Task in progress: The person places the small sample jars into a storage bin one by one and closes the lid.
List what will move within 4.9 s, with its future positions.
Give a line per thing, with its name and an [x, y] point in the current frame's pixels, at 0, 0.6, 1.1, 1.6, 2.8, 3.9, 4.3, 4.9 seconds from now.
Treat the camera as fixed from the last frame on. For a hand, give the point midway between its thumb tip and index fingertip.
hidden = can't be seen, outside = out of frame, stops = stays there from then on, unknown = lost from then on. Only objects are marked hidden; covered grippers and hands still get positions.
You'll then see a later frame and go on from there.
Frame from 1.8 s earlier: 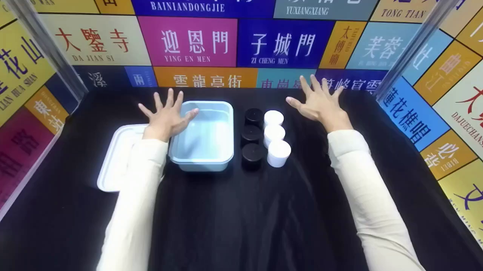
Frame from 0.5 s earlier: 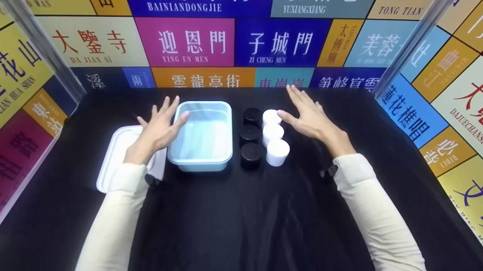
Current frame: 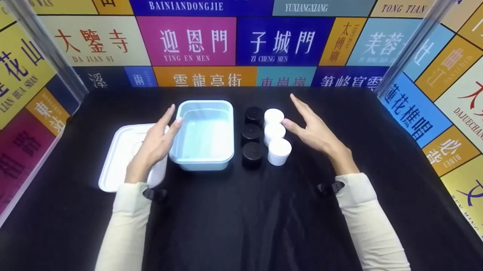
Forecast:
small white jar: [279, 151] [279, 151] [279, 152] [279, 151] [270, 133] [231, 121] [213, 128] [198, 137]
left hand: [183, 109] [178, 124] [179, 131] stops
right hand: [291, 105] [291, 131] [288, 142] [286, 145] [276, 127] [235, 116] [219, 123] [203, 132]

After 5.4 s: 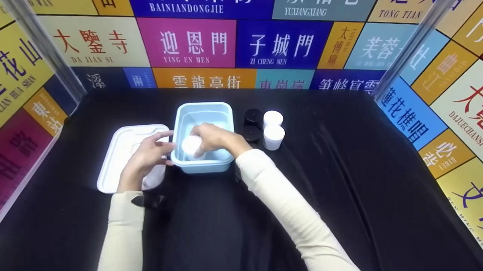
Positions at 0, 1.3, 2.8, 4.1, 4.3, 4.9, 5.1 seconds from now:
small white jar: [273, 137] [273, 137] [274, 136] [273, 133] [273, 130] [265, 120] [260, 115]
right hand: [198, 144] [209, 121] [277, 123] [280, 127] [279, 124] [270, 115] [264, 110]

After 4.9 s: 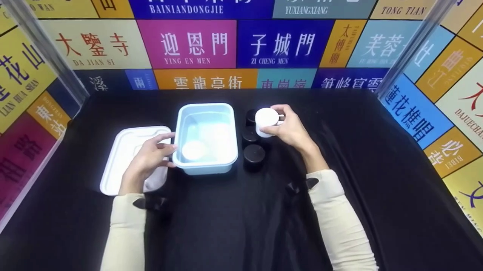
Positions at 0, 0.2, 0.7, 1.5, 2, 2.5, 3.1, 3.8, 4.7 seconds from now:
small white jar: [266, 121] [261, 116] [240, 110] [213, 120] [204, 129] [199, 133] [195, 135] stops
right hand: [272, 116] [265, 110] [245, 106] [219, 116] [211, 125] [208, 129] [205, 131] [203, 128] [216, 121]

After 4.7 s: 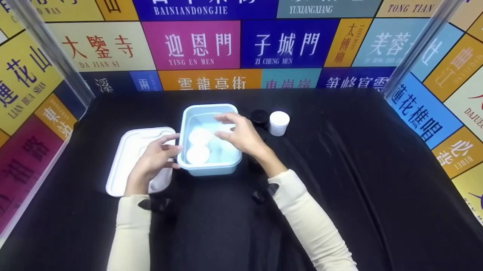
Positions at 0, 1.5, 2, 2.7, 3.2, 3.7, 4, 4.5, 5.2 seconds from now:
small white jar: [278, 123] [277, 122] [278, 121] [281, 117] [273, 108] [256, 102] [244, 98] [231, 99] [214, 111]
right hand: [220, 122] [279, 111] [283, 115] [286, 110] [277, 102] [263, 95] [249, 93] [235, 96] [221, 108]

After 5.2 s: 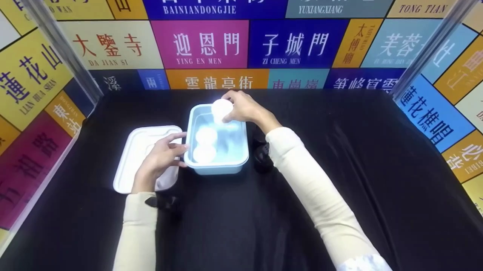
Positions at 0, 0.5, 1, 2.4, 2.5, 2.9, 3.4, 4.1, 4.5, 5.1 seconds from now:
small white jar: [222, 111] [216, 116] [211, 120] stops
right hand: [228, 108] [224, 112] [220, 116] [219, 121] [219, 122] [222, 118] [229, 104] [250, 98] [266, 102] [274, 108]

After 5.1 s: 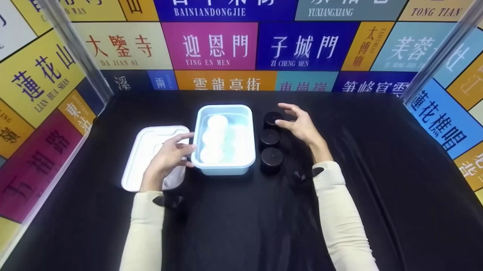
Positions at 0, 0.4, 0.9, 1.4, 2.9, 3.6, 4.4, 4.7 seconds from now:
small black jar: [272, 120] [272, 120] [273, 120] [276, 119] [265, 109] [247, 122] [236, 142] [234, 148]
right hand: [282, 110] [283, 115] [281, 117] [282, 114] [268, 104] [250, 118] [239, 138] [238, 144]

